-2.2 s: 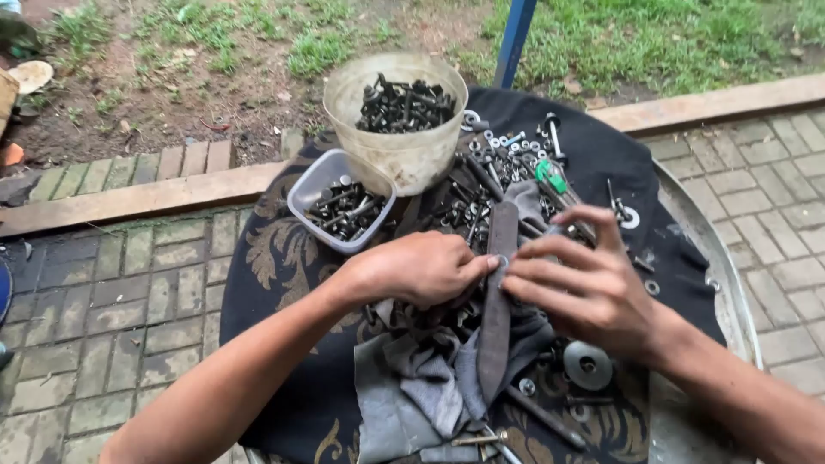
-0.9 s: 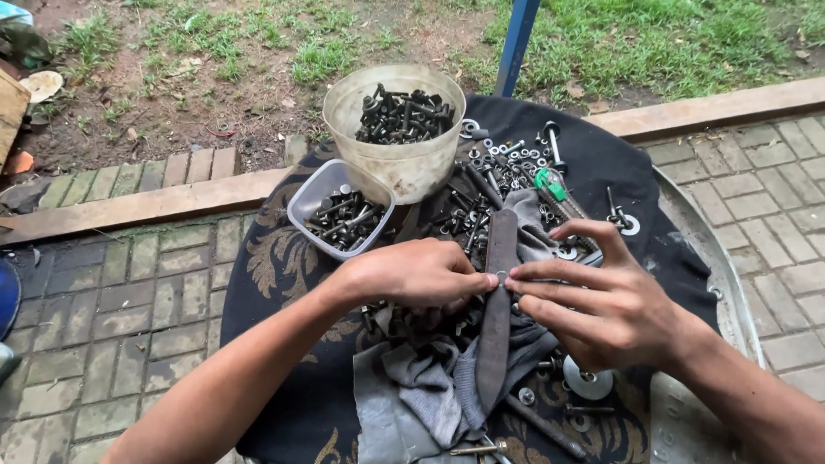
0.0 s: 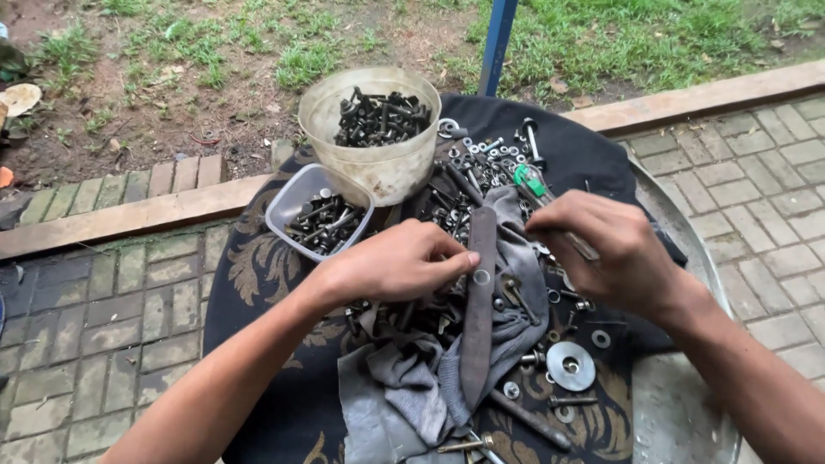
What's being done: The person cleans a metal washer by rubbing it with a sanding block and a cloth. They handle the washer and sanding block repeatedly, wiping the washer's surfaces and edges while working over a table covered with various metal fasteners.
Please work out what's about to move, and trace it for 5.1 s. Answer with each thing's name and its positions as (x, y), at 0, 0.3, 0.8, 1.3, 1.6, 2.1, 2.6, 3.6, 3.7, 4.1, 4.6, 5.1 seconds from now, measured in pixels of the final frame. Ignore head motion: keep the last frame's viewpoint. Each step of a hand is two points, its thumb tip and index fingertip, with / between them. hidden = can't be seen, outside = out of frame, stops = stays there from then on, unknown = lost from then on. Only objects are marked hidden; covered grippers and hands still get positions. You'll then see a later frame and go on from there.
large silver washer: (571, 366) (571, 366) (571, 366) (571, 366) (571, 366) (568, 365) (546, 363) (470, 265) stops
folded sandpaper: (572, 241) (584, 220) (595, 238) (586, 263) (588, 320) (577, 318) (565, 316) (558, 211) (551, 213) (525, 220) (525, 205) (523, 208)
left hand: (480, 260)/(430, 277) (481, 246)/(451, 267) (480, 252)/(450, 268) (483, 253)/(454, 267) (478, 248)/(474, 257) (507, 293)/(477, 270) (464, 288)/(443, 245) (473, 245)/(445, 263) (477, 246)/(464, 258) (472, 257)/(447, 267) stops
right hand: (538, 232)/(530, 229) (547, 216)/(548, 212) (575, 249)/(569, 239) (572, 275)/(569, 266) (577, 390)/(573, 340) (573, 401)/(577, 338) (539, 360)/(557, 342) (510, 201)/(505, 191) (506, 239)/(487, 228) (494, 285)/(483, 266) (512, 266)/(491, 254) (508, 270)/(490, 261)

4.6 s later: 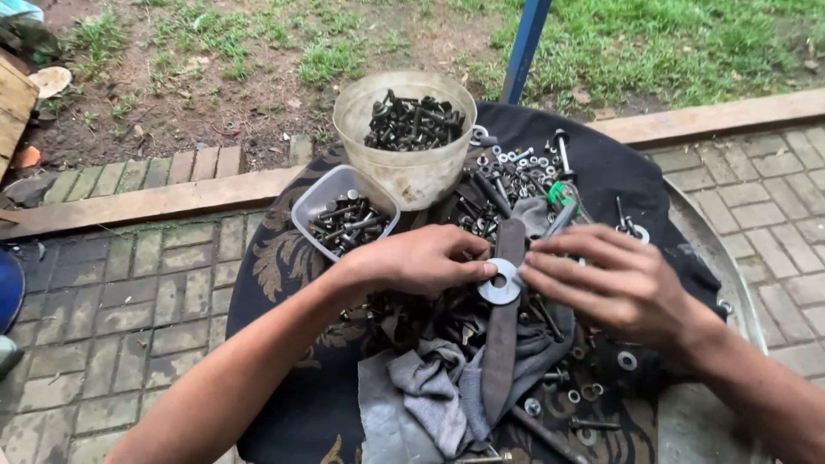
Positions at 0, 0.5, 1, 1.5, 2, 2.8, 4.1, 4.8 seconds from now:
folded sandpaper: (558, 224) (557, 227) (563, 225) (572, 229) (555, 233) (565, 229) (556, 240) (549, 242)
right hand: (541, 285)/(520, 271) (537, 289)/(518, 278) (537, 286)/(521, 282) (549, 286)/(527, 272) (539, 306)/(520, 294) (538, 296)/(526, 286) (542, 320)/(524, 306) (536, 314)/(519, 301)

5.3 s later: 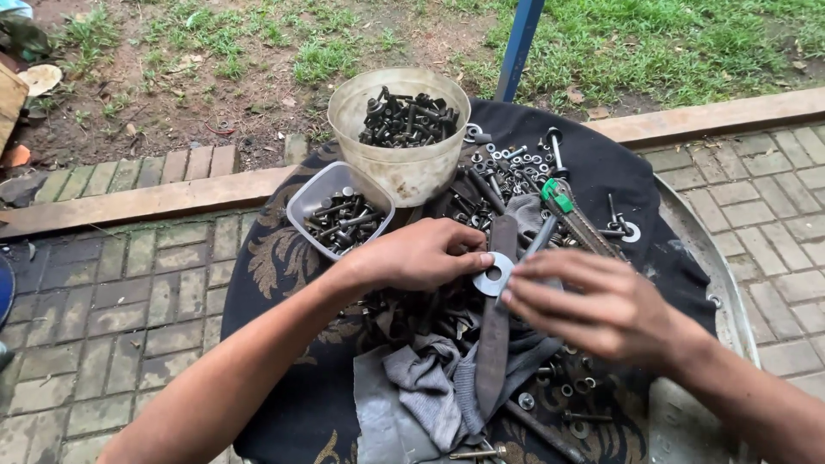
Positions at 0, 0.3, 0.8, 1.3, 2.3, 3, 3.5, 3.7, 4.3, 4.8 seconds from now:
folded sandpaper: (540, 241) (535, 246) (536, 238) (548, 224) (527, 243) (539, 241) (544, 228) (534, 235) (544, 233) (543, 227)
left hand: (497, 261)/(467, 271) (495, 262)/(463, 274) (496, 262)/(462, 272) (496, 261)/(469, 271) (495, 270)/(463, 278) (495, 270)/(461, 278) (489, 262)/(486, 276) stops
right hand: (518, 312)/(505, 300) (530, 331)/(503, 316) (514, 309)/(504, 296) (524, 290)/(506, 276) (528, 319)/(505, 303) (509, 305)/(505, 296) (536, 292)/(521, 285) (523, 297)/(514, 295) (527, 298)/(510, 293) (539, 291)/(513, 283)

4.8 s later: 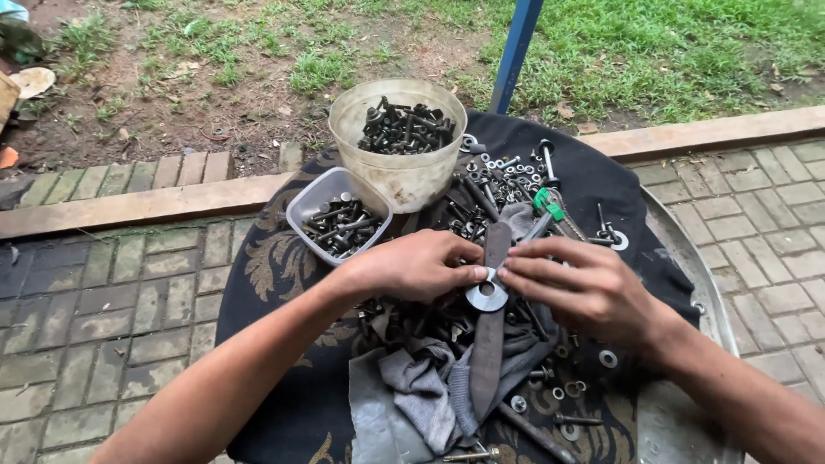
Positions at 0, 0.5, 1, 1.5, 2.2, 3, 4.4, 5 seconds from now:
folded sandpaper: (536, 229) (537, 227) (566, 235) (543, 217) (526, 241) (514, 233) (521, 237) (561, 226)
left hand: (484, 267)/(480, 282) (484, 266)/(479, 282) (481, 275)/(473, 296) (472, 253)/(465, 276) (526, 246)/(541, 205) (512, 224)/(515, 203) (513, 221)/(507, 223) (513, 238)/(528, 226)
right hand: (533, 291)/(508, 284) (533, 288)/(505, 279) (530, 293)/(503, 290) (542, 247)/(526, 248) (543, 258)/(533, 231) (517, 214)/(519, 195) (505, 278)/(510, 244) (520, 247)/(520, 207)

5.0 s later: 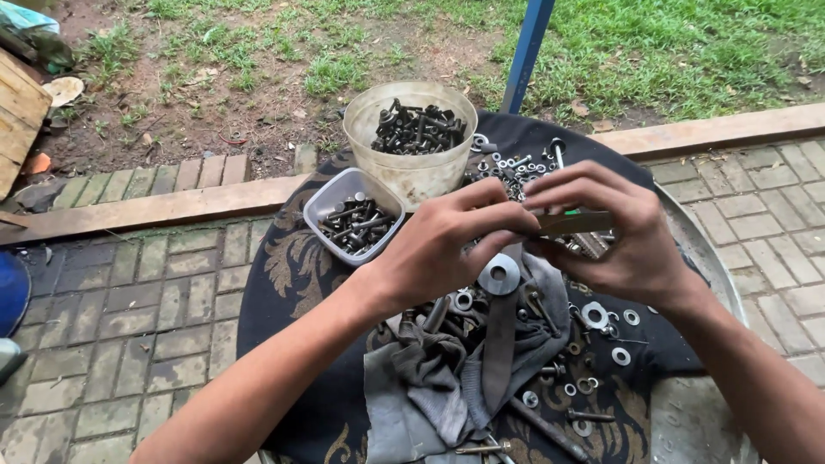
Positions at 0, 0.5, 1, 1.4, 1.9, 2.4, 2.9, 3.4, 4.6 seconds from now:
folded sandpaper: (567, 224) (557, 228) (541, 219) (553, 226) (559, 230) (553, 232) (498, 263) (488, 281) (494, 266)
left hand: (520, 236)/(534, 225) (487, 217)/(523, 215) (481, 208)/(521, 201) (490, 204)/(518, 212) (485, 217)/(524, 218) (490, 221)/(532, 214) (482, 257)/(473, 265) (490, 254)/(477, 271) (488, 251)/(474, 265)
right hand: (527, 245)/(527, 206) (547, 250)/(545, 154) (537, 275)/(553, 155) (544, 257)/(544, 135) (525, 252)/(514, 197) (524, 254)/(513, 222) (556, 295)/(499, 284) (545, 329)/(486, 301) (540, 304)/(492, 283)

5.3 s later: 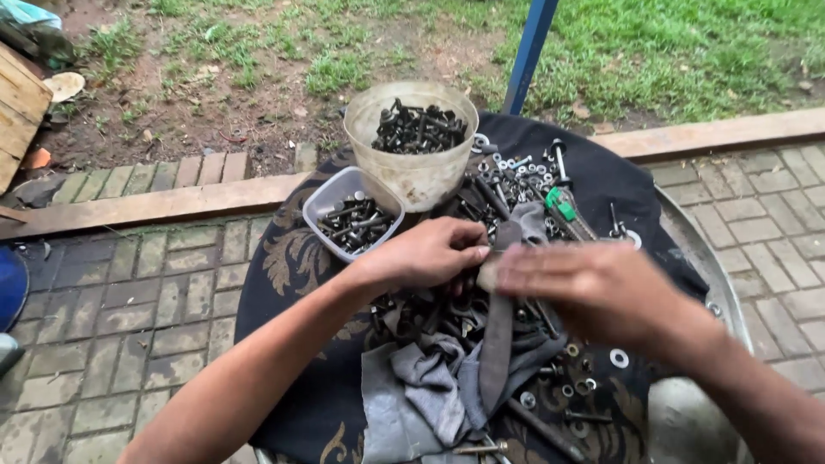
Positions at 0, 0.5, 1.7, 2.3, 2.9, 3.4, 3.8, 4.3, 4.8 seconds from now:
folded sandpaper: (492, 275) (501, 269) (560, 239) (559, 237) (543, 229) (533, 237) (532, 227) (527, 233) (518, 238)
right hand: (558, 281)/(493, 287) (526, 291)/(511, 283) (556, 283)/(498, 280) (549, 279)/(500, 267) (513, 282)/(489, 271) (521, 292)/(482, 286) (528, 269)/(493, 270) (530, 286)/(493, 287) (518, 299)/(493, 297)

